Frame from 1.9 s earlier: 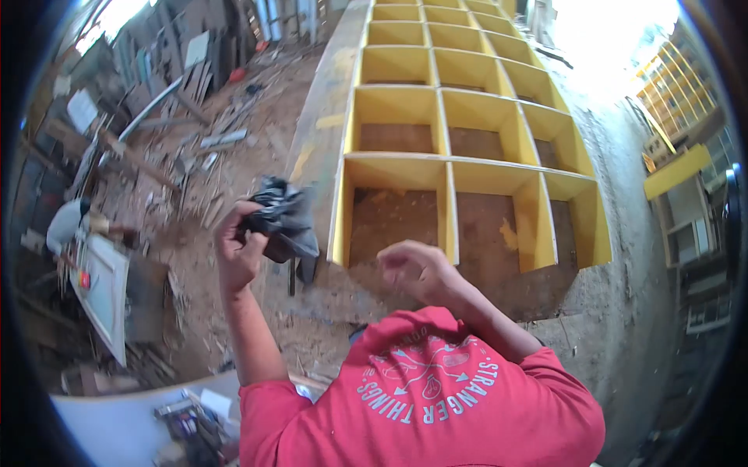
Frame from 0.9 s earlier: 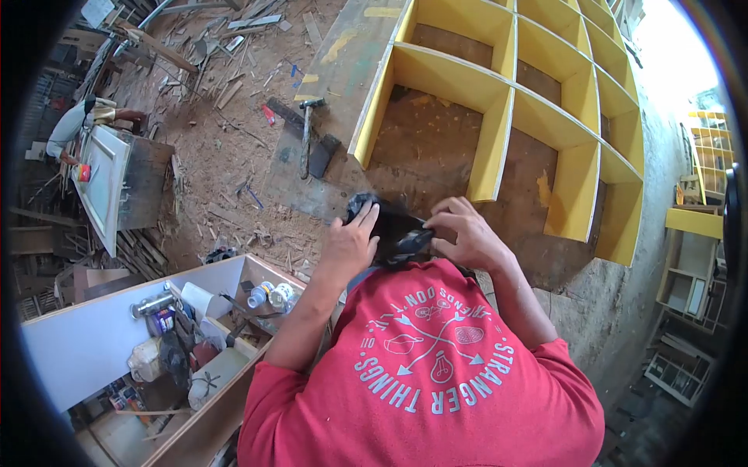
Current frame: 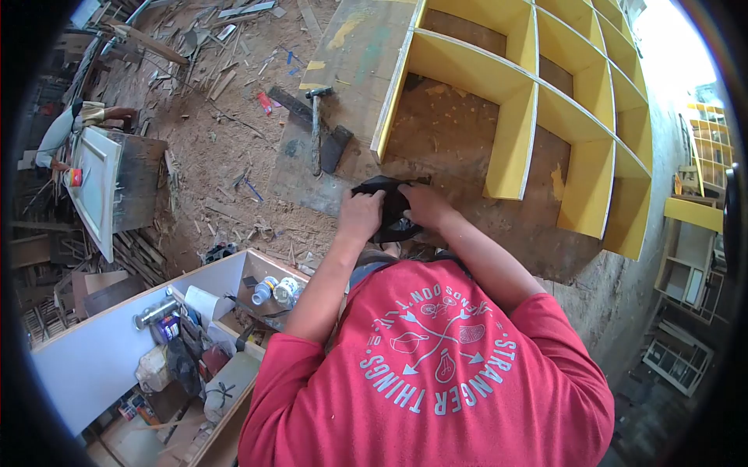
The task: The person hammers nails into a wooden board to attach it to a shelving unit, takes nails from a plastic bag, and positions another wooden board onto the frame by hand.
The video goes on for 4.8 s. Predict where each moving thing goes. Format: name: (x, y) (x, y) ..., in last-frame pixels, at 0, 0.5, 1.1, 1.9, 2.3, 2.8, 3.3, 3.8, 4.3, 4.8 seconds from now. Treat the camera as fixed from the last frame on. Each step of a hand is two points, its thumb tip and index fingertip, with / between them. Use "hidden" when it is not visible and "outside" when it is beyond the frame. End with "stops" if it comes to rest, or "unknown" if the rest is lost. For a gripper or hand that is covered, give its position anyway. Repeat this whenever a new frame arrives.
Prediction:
black plastic bag: (392, 208) (389, 209) (389, 208) (401, 215) (345, 213) (330, 94) (345, 93) (347, 87) stops
bunch of nails: hidden hidden (403, 199) (472, 216) (471, 213) (469, 214) (470, 212) (466, 221) stops
left hand: (380, 208)/(381, 195) (377, 216)/(381, 183) (371, 206)/(365, 173) (385, 214)/(390, 198) (324, 199)/(331, 190) (321, 65)/(327, 53) (335, 148)/(314, 118) (405, 289)/(392, 276) (480, 347)/(464, 334) (460, 369)/(449, 359)
right hand: (408, 210)/(403, 190) (401, 201)/(399, 187) (405, 201)/(401, 190) (469, 215)/(472, 206) (474, 217)/(483, 205) (476, 221)/(481, 208) (475, 216)/(477, 203) (469, 224)/(467, 213) (463, 286)/(458, 284) (463, 352)/(454, 352)

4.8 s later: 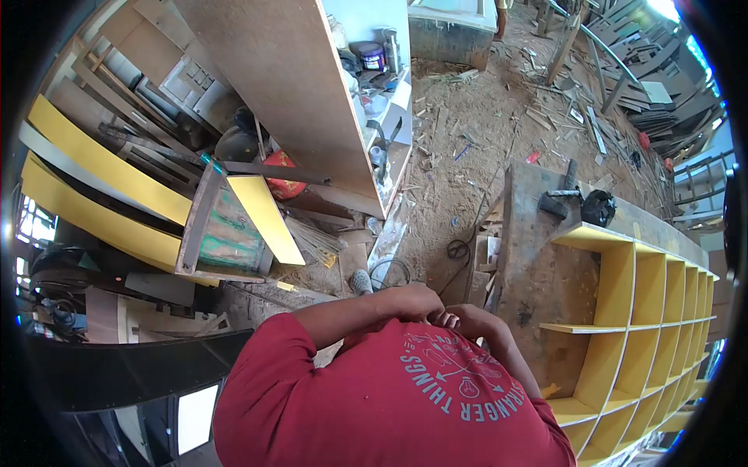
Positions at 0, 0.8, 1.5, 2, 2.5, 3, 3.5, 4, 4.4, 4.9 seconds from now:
long yellow wooden board: (265, 218) (265, 218) (265, 218) (272, 220) (278, 243) (370, 222) (461, 257) (472, 317) (542, 348) (570, 356)
left hand: (428, 331)/(431, 319) (313, 251)/(313, 250) (278, 209)/(277, 207) (242, 186)/(239, 170) (256, 212)/(261, 209) (333, 190)/(340, 170) (433, 307)/(447, 300) (487, 269)/(492, 275) (572, 299)/(568, 310) (594, 347)/(580, 357)
right hand: (446, 329)/(438, 322) (334, 251)/(334, 251) (339, 200)/(343, 199) (331, 218)/(338, 219) (322, 235)/(332, 237) (368, 244)/(381, 241) (501, 296)/(521, 308) (456, 392)/(476, 417) outside outside

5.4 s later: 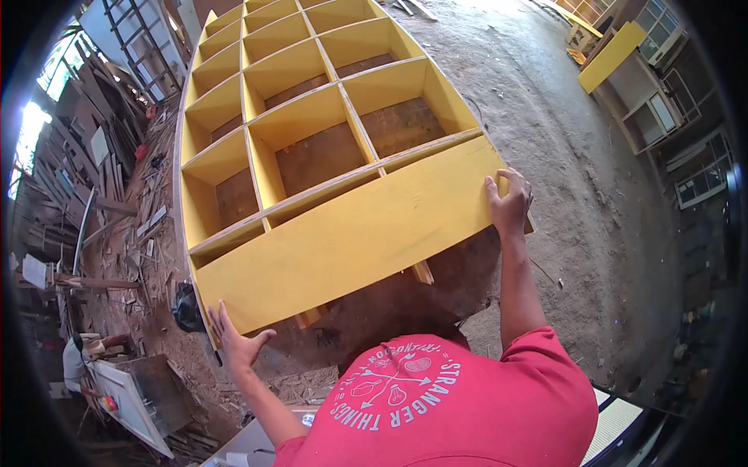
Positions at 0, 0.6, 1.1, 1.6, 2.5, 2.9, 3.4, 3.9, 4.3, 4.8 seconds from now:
long yellow wooden board: (356, 237) (344, 198) (321, 154) (320, 150) (318, 152) (294, 160) (282, 163) (302, 152) (319, 145) (324, 149)
left hand: (273, 334)/(219, 302) (216, 295)/(178, 271) (206, 225)/(179, 217) (221, 242)/(195, 219) (189, 235)/(188, 230) (188, 233)/(189, 234) stops
right hand: (490, 181)/(502, 173) (504, 153)/(512, 151) (460, 102)/(460, 92) (458, 96)/(464, 99) (466, 103)/(465, 105) (473, 106)/(472, 108) (473, 106)/(473, 110) (472, 108)/(471, 111) (472, 106)/(474, 112) (461, 155)/(476, 142)

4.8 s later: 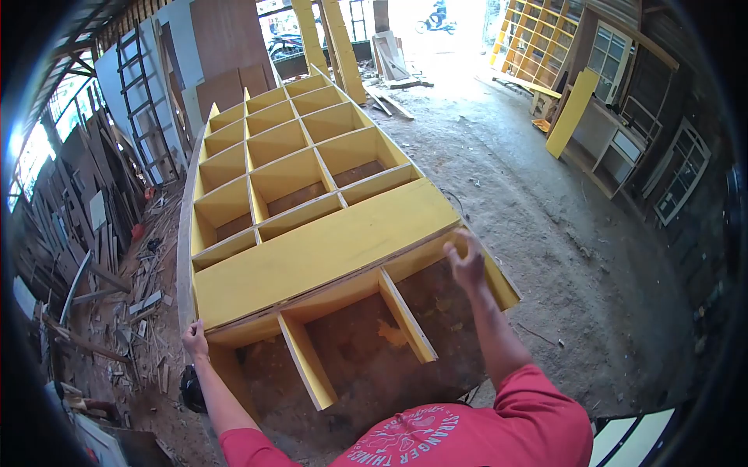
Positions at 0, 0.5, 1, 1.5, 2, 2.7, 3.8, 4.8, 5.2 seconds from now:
right hand: (447, 246)/(457, 233) (409, 335)/(416, 304) (412, 331)/(412, 316) stops

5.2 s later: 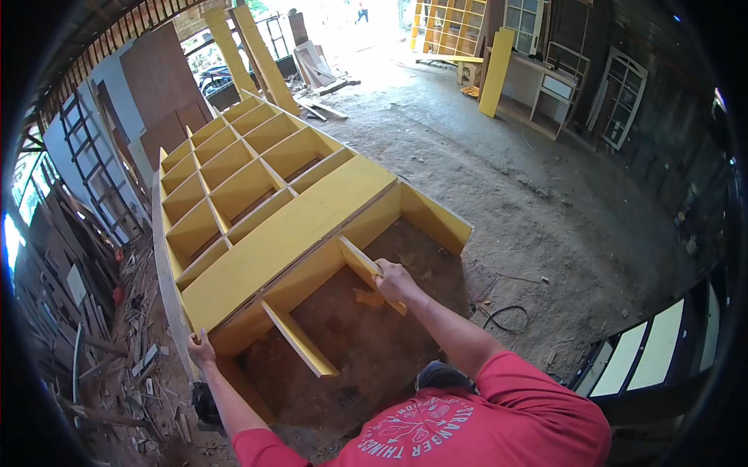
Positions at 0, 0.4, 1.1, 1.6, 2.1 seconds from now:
long yellow wooden board: (289, 239) (291, 239) (290, 236) (316, 213) (317, 213)
left hand: (201, 328)/(196, 334) (201, 328)/(196, 335) (220, 317)/(198, 331) (262, 286)/(231, 304) (260, 288)/(230, 302)
right hand: (375, 275)/(376, 267) (375, 275)/(377, 267) (394, 248)/(394, 242) (403, 186)/(401, 165) (403, 188)/(396, 169)

